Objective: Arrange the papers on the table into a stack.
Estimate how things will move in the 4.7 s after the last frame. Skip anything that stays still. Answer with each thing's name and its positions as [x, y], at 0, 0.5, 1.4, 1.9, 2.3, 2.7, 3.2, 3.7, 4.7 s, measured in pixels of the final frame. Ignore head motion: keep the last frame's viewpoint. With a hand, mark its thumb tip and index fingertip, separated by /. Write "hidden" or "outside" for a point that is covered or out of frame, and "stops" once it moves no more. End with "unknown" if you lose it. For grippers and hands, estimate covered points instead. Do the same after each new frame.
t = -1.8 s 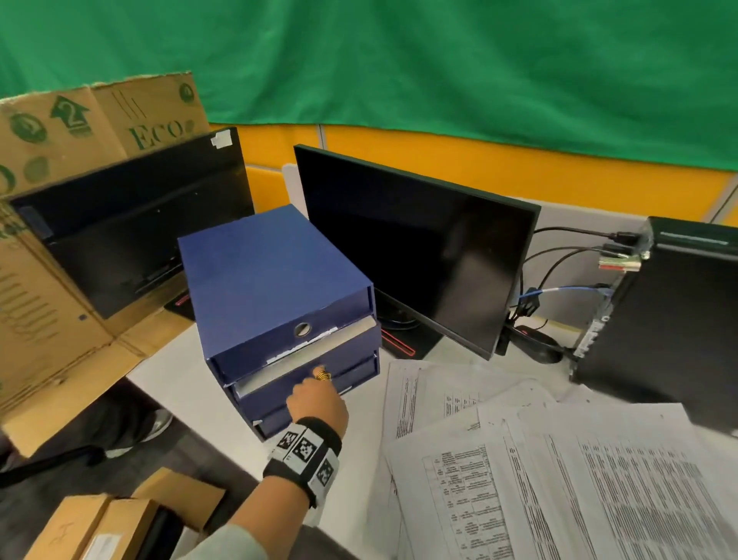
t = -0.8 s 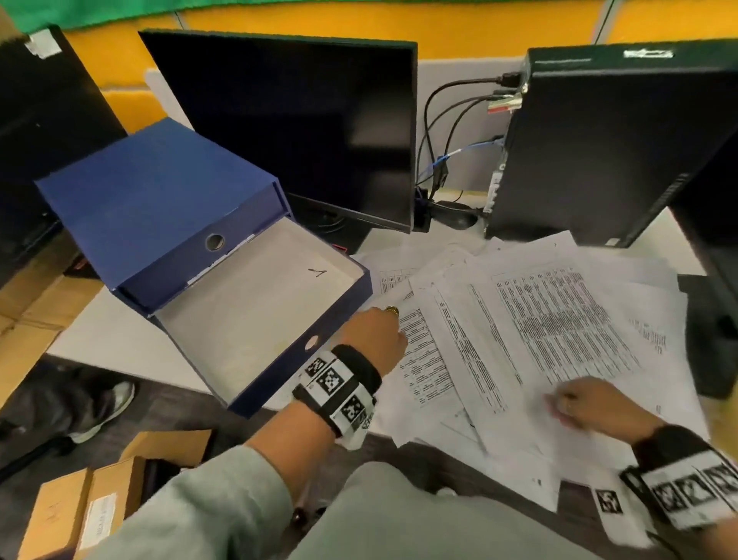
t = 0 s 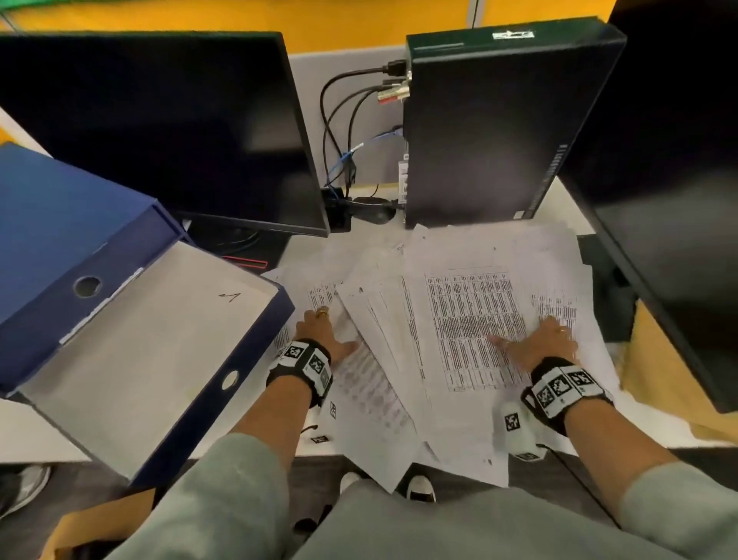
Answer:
stack of printed papers: [467, 329] [452, 319] [422, 320] [451, 320] [462, 326] [483, 324] [500, 213] [497, 222] [510, 309]
left hand: [357, 342]/[325, 309] [344, 313]/[345, 317] [350, 316]/[340, 310] [378, 288]/[366, 304] [442, 304]/[399, 308] [456, 324]/[435, 314] [447, 265]/[418, 241] [453, 230]/[439, 184] [398, 306]/[367, 289]
right hand: [490, 339]/[551, 325] [505, 331]/[508, 328] [516, 337]/[571, 326] [553, 332]/[556, 326] [520, 315]/[528, 324] [508, 317]/[527, 327] [527, 256]/[536, 238] [536, 242]/[551, 206] [549, 319]/[558, 318]

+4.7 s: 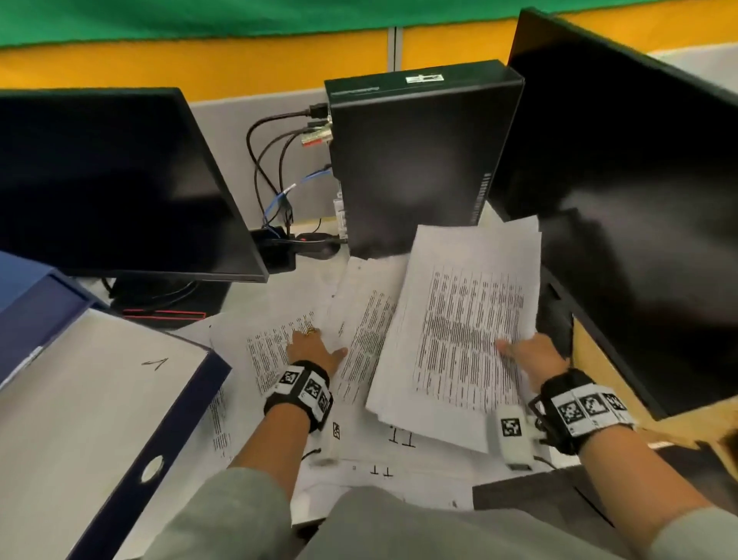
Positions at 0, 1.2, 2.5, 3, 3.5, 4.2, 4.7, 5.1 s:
stack of printed papers: [461, 333] [465, 359] [444, 288] [445, 317] [448, 359] [453, 381] [454, 376] [453, 367]
left hand: [347, 347]/[315, 332] [412, 334]/[402, 351] [398, 325]/[383, 285] [348, 374]/[306, 343] [317, 369]/[257, 362] [268, 369]/[250, 349] [293, 304]/[295, 269] [257, 271]/[257, 262]
right hand: [495, 343]/[505, 340] [489, 373]/[475, 359] [461, 319]/[467, 273] [479, 301]/[485, 304] [476, 346]/[484, 348] [483, 366]/[482, 369] [478, 363]/[469, 363] [478, 365]/[460, 370]

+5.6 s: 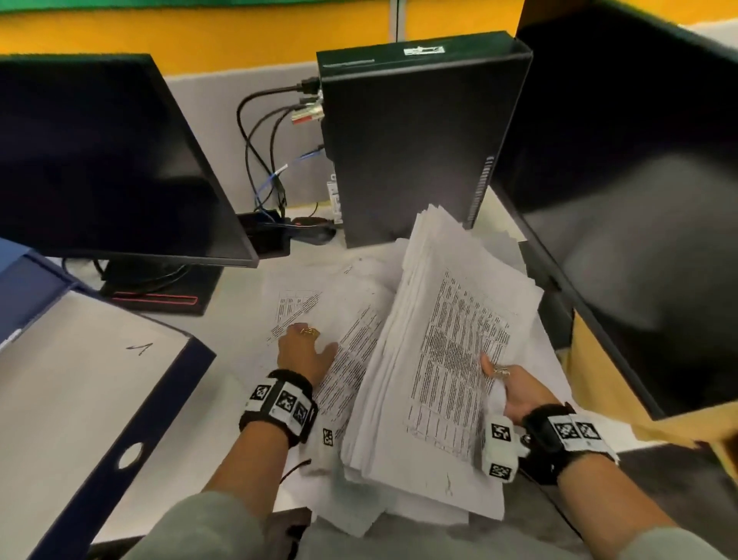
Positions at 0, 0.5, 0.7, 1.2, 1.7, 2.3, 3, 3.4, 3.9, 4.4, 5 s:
stack of printed papers: [447, 360] [436, 371] [426, 362] [425, 235] [400, 256] [393, 268] [397, 236] [385, 236] [408, 187] [391, 244] [383, 241]
left hand: [337, 345]/[317, 340] [361, 331]/[358, 350] [358, 351]/[355, 346] [296, 259]/[317, 262] [344, 310]/[327, 277] [319, 274]/[319, 264] [340, 265]/[322, 238] [335, 252]/[312, 230] [354, 216]/[336, 181] [351, 174]/[266, 86] [412, 181]/[407, 158]
right hand: [471, 354]/[462, 361] [466, 353]/[461, 350] [459, 346]/[455, 336] [449, 236]/[460, 226] [432, 274]/[481, 221] [423, 256]/[426, 229] [427, 259]/[431, 238] [443, 241]/[446, 213] [432, 231]/[443, 209] [414, 266]/[421, 233] [412, 279]/[426, 235]

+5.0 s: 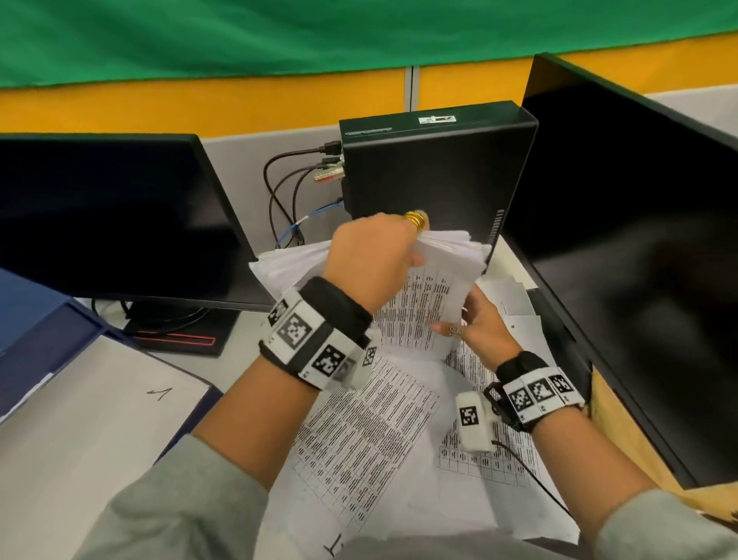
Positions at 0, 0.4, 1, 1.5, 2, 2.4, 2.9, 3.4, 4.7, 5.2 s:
stack of printed papers: [398, 294] [388, 287] [389, 279] [479, 361] [503, 356] [492, 382] [496, 386] [486, 408] [532, 387] [524, 417]
left hand: [427, 243]/[422, 221] [418, 232]/[397, 224] [416, 218]/[408, 191] [362, 399]/[313, 353] [324, 356]/[315, 358] [330, 385]/[268, 375] [314, 335]/[313, 327] [284, 253]/[285, 243] [393, 362]/[335, 336] [393, 374]/[361, 352]
right hand: [426, 331]/[440, 287] [412, 358]/[449, 304] [419, 290]/[425, 266] [508, 352]/[516, 344] [537, 353]/[545, 340] [527, 376]/[538, 364] [526, 386]/[535, 375] [515, 400]/[529, 406] [565, 388]/[572, 374] [559, 424]/[564, 400]

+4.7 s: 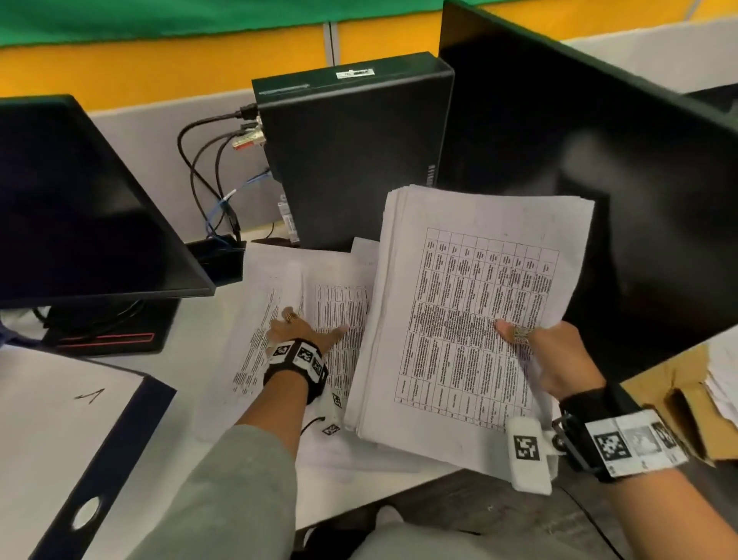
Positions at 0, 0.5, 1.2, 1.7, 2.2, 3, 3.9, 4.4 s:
stack of printed papers: [470, 327] [468, 357] [468, 257] [421, 222] [388, 231] [405, 268] [402, 280] [393, 273]
left hand: [345, 328]/[284, 312] [346, 339]/[313, 324] [312, 291]/[301, 272] [284, 190]/[298, 212] [354, 265]/[302, 241] [361, 259]/[341, 230] [337, 316]/[331, 288] [351, 299]/[333, 284]
right hand: [498, 322]/[504, 309] [497, 357]/[502, 335] [487, 292]/[496, 263] [437, 248]/[451, 224] [433, 253]/[452, 220] [437, 251]/[448, 217] [437, 281]/[432, 244] [420, 303]/[423, 275]

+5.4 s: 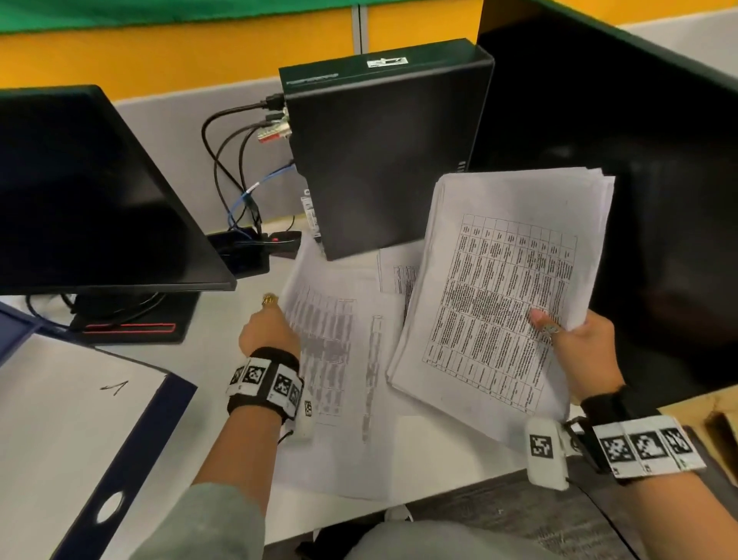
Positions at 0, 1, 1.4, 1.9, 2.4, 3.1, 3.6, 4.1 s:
stack of printed papers: [503, 300] [493, 284] [515, 226] [512, 212] [453, 156] [421, 254] [367, 219] [356, 227]
left hand: [281, 328]/[272, 308] [369, 350]/[338, 343] [390, 322]/[354, 318] [407, 333]/[383, 323] [397, 330]/[378, 321] [320, 261]/[319, 247] [276, 236]/[281, 235] [314, 310]/[298, 280]
right hand: [533, 312]/[538, 294] [520, 304]/[527, 313] [568, 248]/[552, 209] [570, 231]/[547, 188] [535, 187]/[515, 129] [464, 272]/[467, 250] [413, 236]/[414, 224] [415, 217]/[420, 202]

